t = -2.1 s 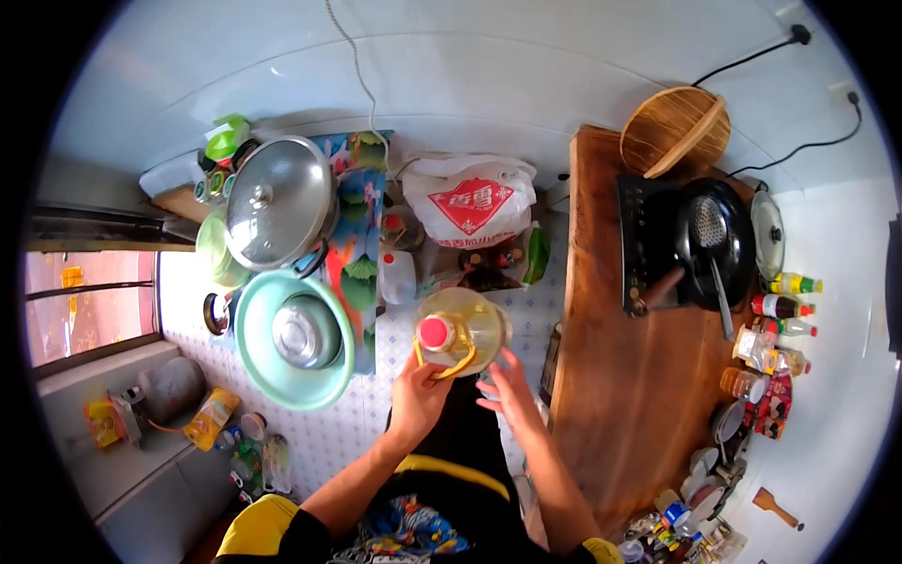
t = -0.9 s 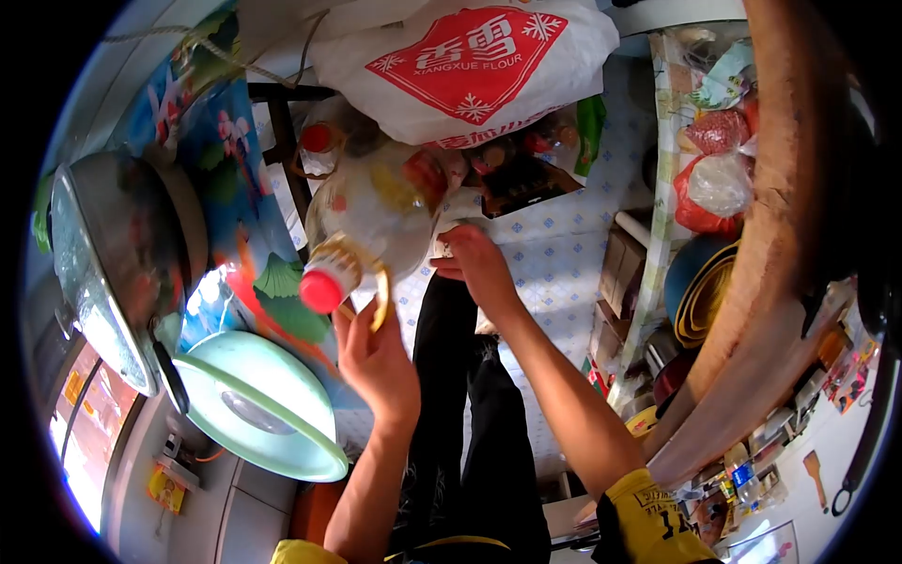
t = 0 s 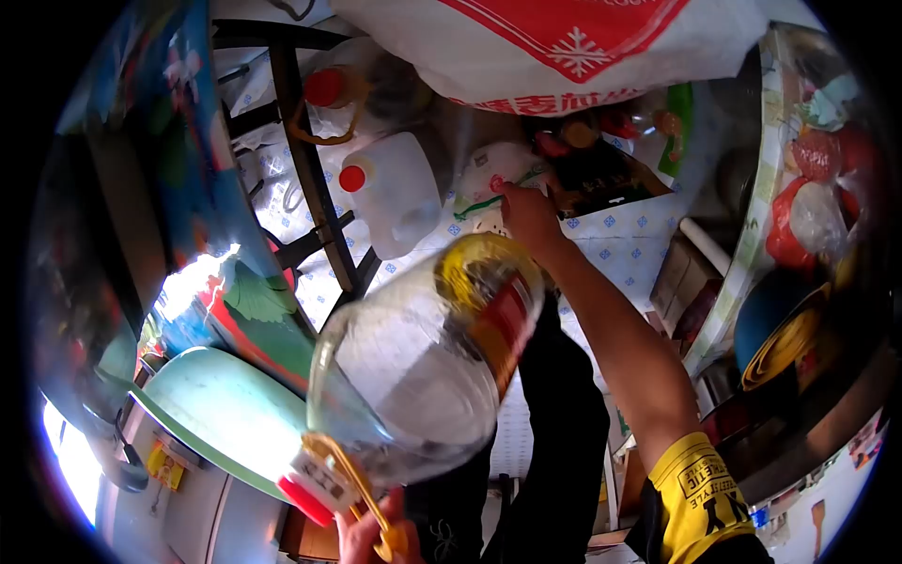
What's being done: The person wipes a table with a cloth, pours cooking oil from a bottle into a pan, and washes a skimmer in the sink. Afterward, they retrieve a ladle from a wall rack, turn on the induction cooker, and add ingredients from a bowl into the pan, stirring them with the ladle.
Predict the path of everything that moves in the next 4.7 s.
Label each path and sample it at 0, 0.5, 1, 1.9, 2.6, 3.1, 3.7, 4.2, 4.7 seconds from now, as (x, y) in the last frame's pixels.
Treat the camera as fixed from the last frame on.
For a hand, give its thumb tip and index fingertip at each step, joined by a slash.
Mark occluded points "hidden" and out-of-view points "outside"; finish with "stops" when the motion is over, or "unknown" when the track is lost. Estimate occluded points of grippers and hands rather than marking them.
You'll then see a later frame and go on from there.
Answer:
large oil bottle with red cap and yellow handle: (420, 360) (435, 203) (480, 144) (490, 147) stops
small white bag with green print: (496, 180) (514, 203) (531, 191) (517, 199) stops
left hand: (396, 507)/(388, 495) (408, 323)/(380, 296) (493, 187)/(488, 164) unknown
right hand: (505, 203)/(499, 191) (519, 228)/(512, 204) (507, 227)/(509, 196) unknown

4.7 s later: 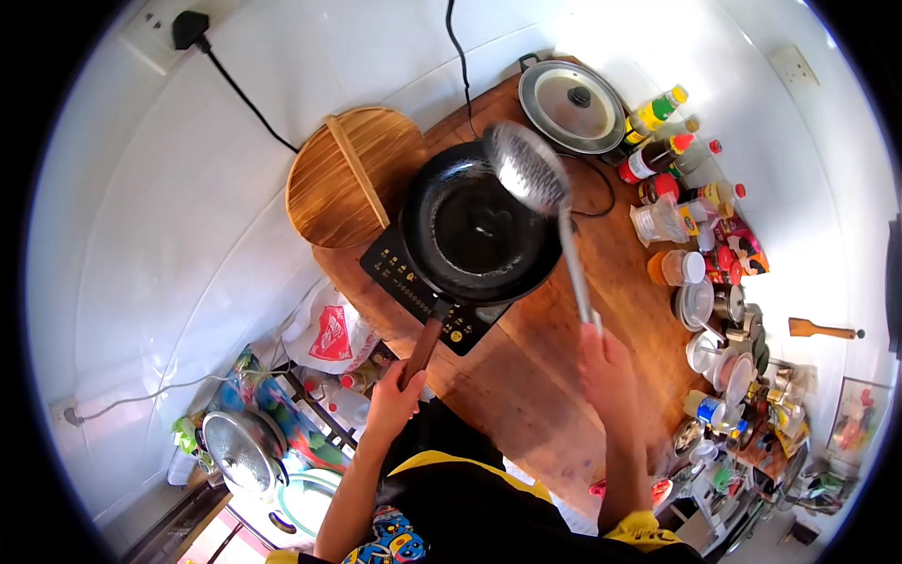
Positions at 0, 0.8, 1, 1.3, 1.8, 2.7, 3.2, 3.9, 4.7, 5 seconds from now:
perforated steel skimmer: (550, 197) (510, 306) (520, 329) (520, 373) (508, 400) (550, 434) outside outside (749, 533) (752, 516)
left hand: (422, 377)/(418, 368) (411, 384)/(404, 369) (411, 387)/(406, 372) (416, 382)/(418, 372) (407, 444)/(411, 439) (409, 442)/(422, 429) (609, 536)/(619, 527) outside (721, 541)/(717, 543) (727, 535)/(724, 535)
right hand: (591, 331)/(586, 357) (563, 372)/(560, 399) (577, 394)/(571, 420) (580, 428)/(576, 450) (592, 447)/(584, 458) (580, 408)/(570, 436) outside outside (727, 534)/(722, 536) (728, 520)/(724, 522)

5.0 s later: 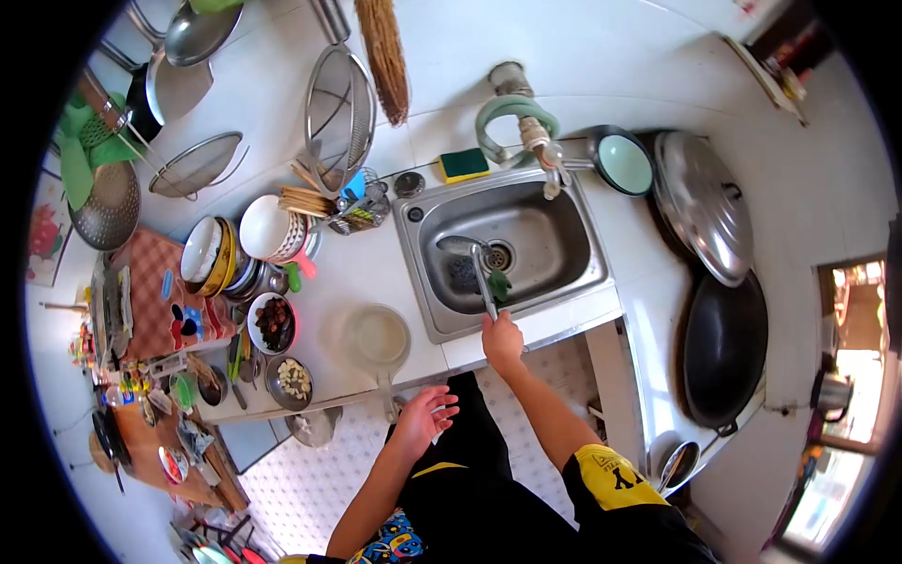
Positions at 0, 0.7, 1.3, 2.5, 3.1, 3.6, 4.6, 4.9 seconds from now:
left hand: (432, 391)/(444, 390) (433, 387)/(444, 385) (410, 420)/(421, 415) (299, 521)/(299, 512) (251, 563)/(252, 559) (220, 551)/(218, 550) (123, 468)/(124, 466) (122, 465)/(122, 461)
right hand: (484, 317)/(499, 322) (477, 314)/(490, 316) (464, 312)/(480, 310) (306, 502)/(310, 503) (246, 563)/outside (168, 513)/(170, 516) (124, 452)/(127, 451) (127, 451)/(131, 450)

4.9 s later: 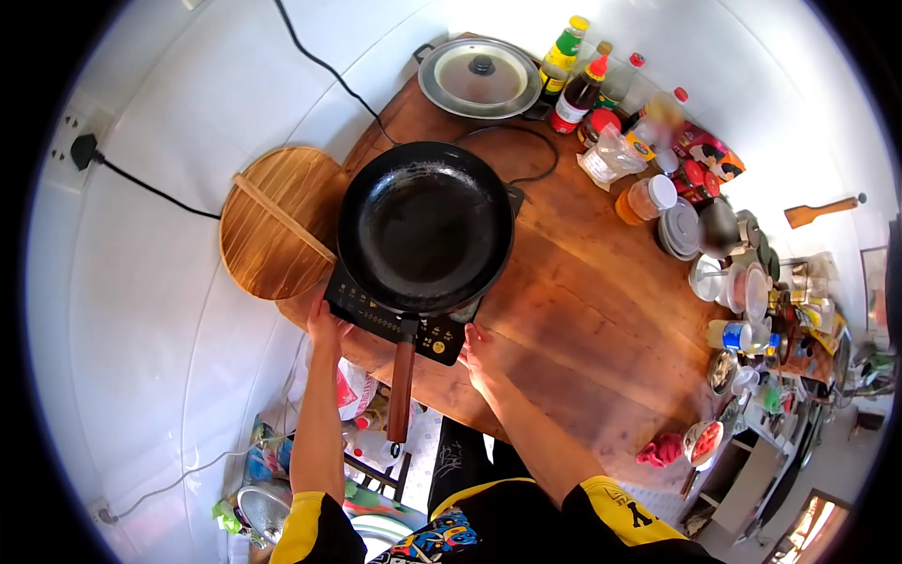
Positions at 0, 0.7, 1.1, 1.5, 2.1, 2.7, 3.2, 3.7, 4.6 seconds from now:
black frying pan with wooden handle: (424, 230) (493, 263) (509, 265) (518, 264) (518, 250) stops
black induction cooker: (402, 310) (464, 341) (474, 341) (479, 337) (479, 337) hidden hidden hidden hidden
left hand: (325, 301)/(331, 290) (449, 405)/(445, 393) (495, 445)/(489, 443) (454, 428)/(452, 426) (454, 422)/(438, 394) (668, 517)/(672, 505) unknown
right hand: (468, 323)/(464, 322) (545, 345)/(539, 346) (538, 363)/(532, 358) (525, 365)/(528, 359) (575, 415)/(566, 409) (736, 491)/(731, 489) unknown

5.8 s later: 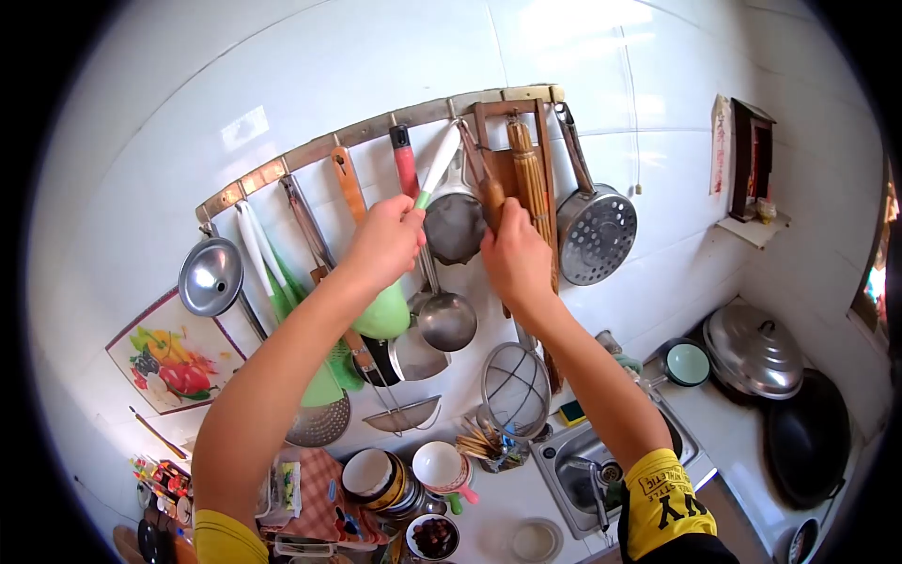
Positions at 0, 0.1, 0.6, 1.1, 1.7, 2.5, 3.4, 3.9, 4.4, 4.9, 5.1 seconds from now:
green ladle with white handle: (403, 261) (386, 235) (306, 117) (192, 68) (241, 164) (396, 174) (432, 136) (438, 152) (380, 265) hidden hidden
large wire mesh strainer with wooden handle: (516, 378) (511, 380) (534, 393) (539, 396) (532, 342) (535, 389) (504, 388) (497, 390) (504, 407) (507, 395) (507, 395)
left hand: (421, 215)/(420, 231) (404, 204)/(402, 209) (352, 124)/(355, 110) outside (280, 125)/(278, 145) (431, 106)/(447, 106) (478, 88)/(485, 98) (455, 86)/(464, 96) (445, 147)/(444, 159) outside unknown
right hand: (489, 233)/(506, 205) (495, 222)/(516, 191) (504, 212)/(518, 179) (506, 185)/(523, 150) (470, 109)/(483, 80) (496, 136)/(508, 104) (487, 201)/(502, 168) (469, 207)/(483, 177) (476, 231)/(488, 206) (436, 289)/(447, 250) outside

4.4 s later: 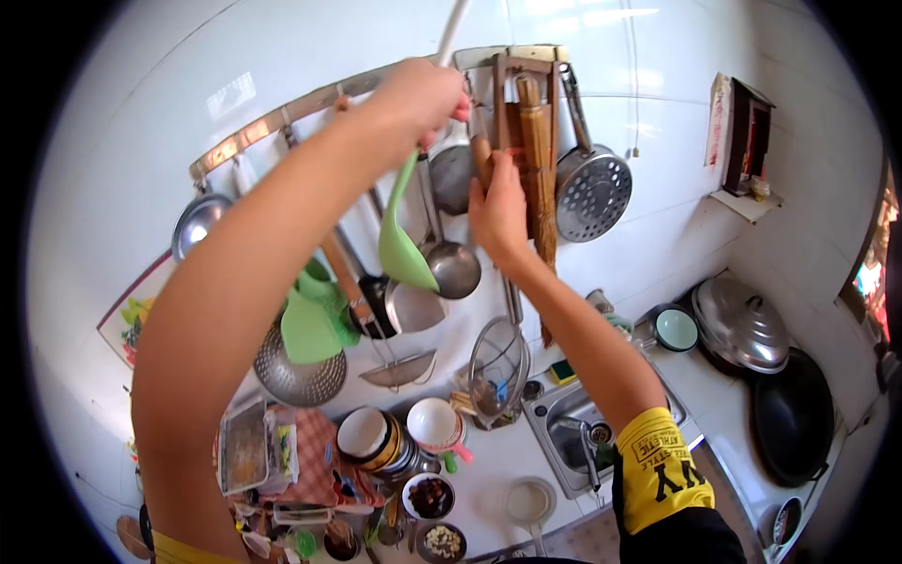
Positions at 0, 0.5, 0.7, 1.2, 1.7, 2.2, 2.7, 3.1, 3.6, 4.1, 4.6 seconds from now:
green ladle with white handle: (400, 197) outside outside hidden outside outside outside outside outside outside outside
left hand: (457, 94)/(455, 107) (253, 537)/(280, 542) outside unknown
right hand: (479, 181)/(492, 156) (446, 230)/(458, 192) outside unknown

